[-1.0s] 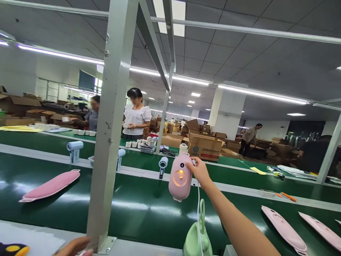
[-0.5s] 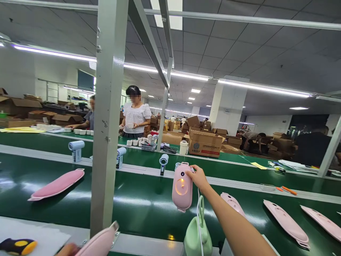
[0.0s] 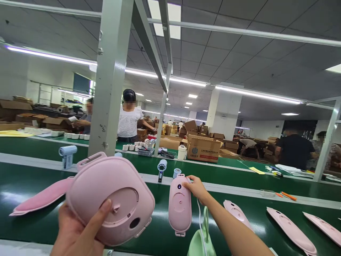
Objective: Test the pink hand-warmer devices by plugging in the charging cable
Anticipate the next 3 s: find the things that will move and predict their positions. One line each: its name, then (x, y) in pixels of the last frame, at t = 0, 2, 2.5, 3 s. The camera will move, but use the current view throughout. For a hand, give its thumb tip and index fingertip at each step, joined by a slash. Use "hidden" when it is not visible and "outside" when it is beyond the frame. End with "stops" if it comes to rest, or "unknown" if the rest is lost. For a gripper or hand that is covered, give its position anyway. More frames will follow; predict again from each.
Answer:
pink oval hand warmer: (180, 205) (164, 236) stops
pink oval hand warmer: (111, 200) (122, 206) (118, 207) (114, 208)
white charging cable: (200, 222) (181, 232) (188, 239) (176, 234)
left hand: (120, 193)/(85, 181) (118, 201)/(125, 192) unknown
right hand: (183, 181)/(183, 181) (144, 202)/(142, 211) (146, 213)/(140, 197) (143, 212)/(142, 210)

